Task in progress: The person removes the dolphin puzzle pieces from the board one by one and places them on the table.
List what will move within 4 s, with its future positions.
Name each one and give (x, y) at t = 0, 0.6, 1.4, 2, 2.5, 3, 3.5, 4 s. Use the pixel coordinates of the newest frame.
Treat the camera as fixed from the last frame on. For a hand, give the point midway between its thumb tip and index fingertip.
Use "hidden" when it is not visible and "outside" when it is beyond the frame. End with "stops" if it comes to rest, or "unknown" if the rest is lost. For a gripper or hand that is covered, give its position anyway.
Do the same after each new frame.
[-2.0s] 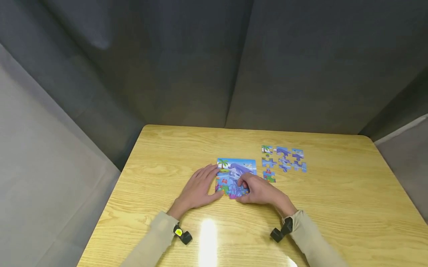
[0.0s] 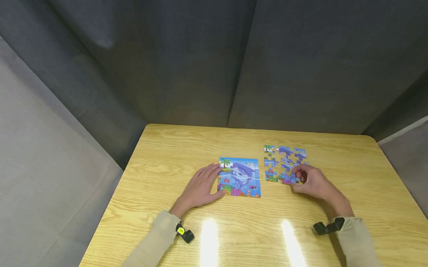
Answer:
right hand: (296, 180) (296, 179) (286, 179) (266, 185) (256, 187) (255, 184) (255, 188) (253, 191)

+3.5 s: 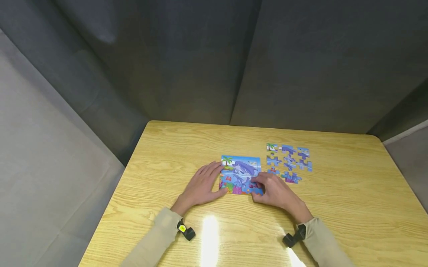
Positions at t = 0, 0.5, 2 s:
blue corner puzzle piece with red fish: (256, 188) (254, 190) (309, 182)
right hand: (257, 187) (255, 190) (315, 183)

